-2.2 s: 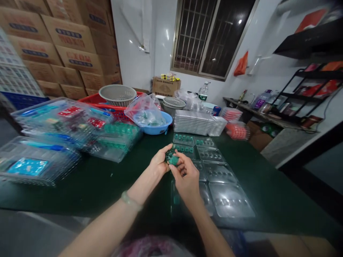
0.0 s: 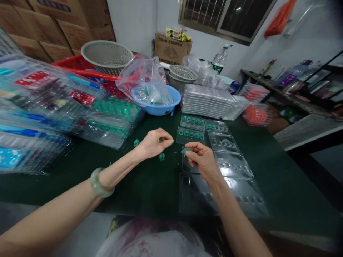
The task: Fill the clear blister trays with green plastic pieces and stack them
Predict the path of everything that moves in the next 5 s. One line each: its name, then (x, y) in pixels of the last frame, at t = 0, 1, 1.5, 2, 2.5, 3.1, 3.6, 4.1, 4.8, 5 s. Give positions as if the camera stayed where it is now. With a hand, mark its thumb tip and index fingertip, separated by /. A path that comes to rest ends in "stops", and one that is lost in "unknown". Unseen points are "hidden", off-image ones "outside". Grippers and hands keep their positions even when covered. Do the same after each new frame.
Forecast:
green plastic piece: (184, 151) (184, 151) (183, 155) (180, 160) (183, 168) (186, 154) (185, 153) (187, 154) (186, 154) (184, 153)
left hand: (173, 142)/(174, 143) (184, 149)/(181, 152) (182, 152)/(179, 155) (181, 158)/(175, 156) (185, 162)/(181, 160) (161, 153)/(161, 151) (186, 157)/(187, 160) (179, 161)/(179, 163) (139, 161)/(140, 159) (144, 158)/(144, 158)
right hand: (187, 152)/(187, 146) (187, 153)/(186, 154) (186, 160)/(189, 164) (185, 162)/(184, 157) (184, 172)/(184, 168) (189, 155)/(187, 152) (188, 155)/(187, 151) (190, 154)/(188, 153) (189, 154)/(186, 151) (187, 155)/(184, 151)

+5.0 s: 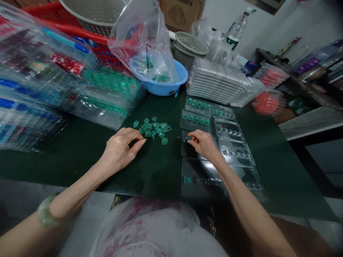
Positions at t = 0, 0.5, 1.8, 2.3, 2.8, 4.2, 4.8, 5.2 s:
green plastic piece: (188, 138) (187, 135) (185, 149) (184, 138) stops
green plastic piece: hidden hidden hidden hidden hidden (155, 140) (155, 143) (150, 152)
left hand: (145, 142)/(144, 141) (184, 139)/(187, 140) (188, 147)/(184, 151) (142, 122)/(142, 120) (147, 137)/(148, 133) (156, 139)/(156, 133) (154, 145)/(153, 141) (152, 158)/(151, 157)
right hand: (190, 140)/(187, 136) (191, 138)/(188, 135) (190, 154)/(188, 150) (189, 138)/(185, 136) (187, 140)/(183, 130) (161, 136)/(157, 138) (164, 132)/(161, 131) (171, 125)/(167, 123)

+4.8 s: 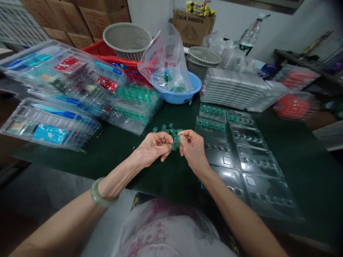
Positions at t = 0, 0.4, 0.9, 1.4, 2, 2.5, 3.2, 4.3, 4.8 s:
green plastic piece: (177, 139) (179, 135) (195, 140) (191, 147) (201, 158) (206, 165) (206, 145) hidden (207, 145)
green plastic piece: (174, 146) (172, 153) hidden hidden (156, 141) (156, 141) (156, 141) hidden hidden
green plastic piece: hidden hidden hidden hidden hidden hidden hidden (175, 141) (163, 135)
left hand: (174, 148)/(173, 144) (173, 159)/(172, 158) (158, 140)/(160, 138) (195, 153)/(195, 146) (201, 153)/(197, 157) (210, 155)/(207, 158) (163, 128)/(161, 125) (176, 140)/(175, 138) (163, 134)/(162, 131)
right hand: (182, 136)/(179, 135) (188, 130)/(184, 128) (197, 137)/(197, 137) (196, 145)/(193, 151) (205, 156)/(205, 161) (211, 168)/(209, 163) (209, 145)/(206, 144) (177, 142)/(176, 144) (177, 154)/(171, 150)

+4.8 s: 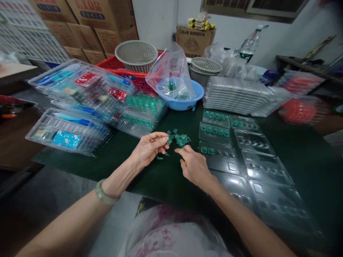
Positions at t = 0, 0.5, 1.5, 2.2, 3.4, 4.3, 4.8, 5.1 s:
green plastic piece: (169, 141) (189, 154) (210, 169) (220, 150) hidden (218, 152) stops
green plastic piece: hidden hidden hidden hidden (164, 141) (186, 154) (192, 153) (195, 153)
left hand: (169, 140)/(168, 137) (189, 156)/(188, 154) (211, 171)/(212, 169) (170, 139)/(170, 137) (164, 144)/(166, 140) (189, 152)/(191, 153) (194, 154)/(195, 153) (196, 156)/(199, 152)
right hand: (182, 159)/(176, 155) (193, 156)/(190, 156) (217, 175)/(214, 168) (220, 149)/(220, 147) (198, 156)/(192, 149) (189, 156)/(185, 161) (195, 156)/(194, 162) (197, 156)/(196, 161)

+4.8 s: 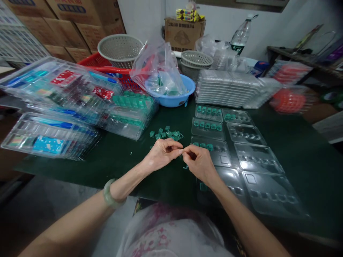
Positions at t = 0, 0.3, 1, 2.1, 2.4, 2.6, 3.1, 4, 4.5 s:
green plastic piece: (183, 150) (185, 150) (182, 150) (182, 151) (184, 156) (184, 157) (196, 166) (220, 144) (216, 145)
left hand: (184, 150)/(186, 150) (186, 152)/(189, 149) (180, 155)/(188, 149) (182, 153)/(183, 149) (181, 157)/(181, 162) (186, 157)/(182, 165) (200, 168)/(193, 175) (192, 153)/(192, 152) (184, 149)/(184, 149)
right hand: (186, 153)/(185, 159) (187, 153)/(187, 157) (186, 155)/(185, 158) (186, 154)/(186, 158) (189, 156)/(189, 159) (189, 159)/(188, 154) (198, 169)/(195, 164) (222, 146)/(220, 143) (217, 146)/(216, 145)

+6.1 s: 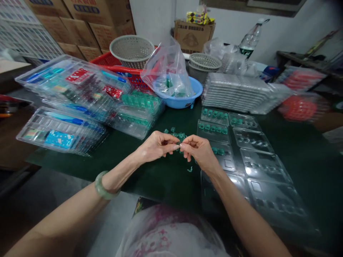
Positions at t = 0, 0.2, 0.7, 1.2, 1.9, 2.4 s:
green plastic piece: (180, 146) (186, 147) (187, 146) (186, 150) (187, 150) (191, 153)
left hand: (180, 147)/(182, 146) (187, 150)/(185, 149) (188, 148)/(183, 147) (187, 148)/(185, 150) (185, 153)/(190, 156) (194, 155)/(194, 157)
right hand: (182, 145)/(182, 146) (191, 147)/(188, 147) (192, 147)/(189, 148) (190, 150)/(190, 151) (190, 153)/(190, 155) (196, 159)/(193, 154)

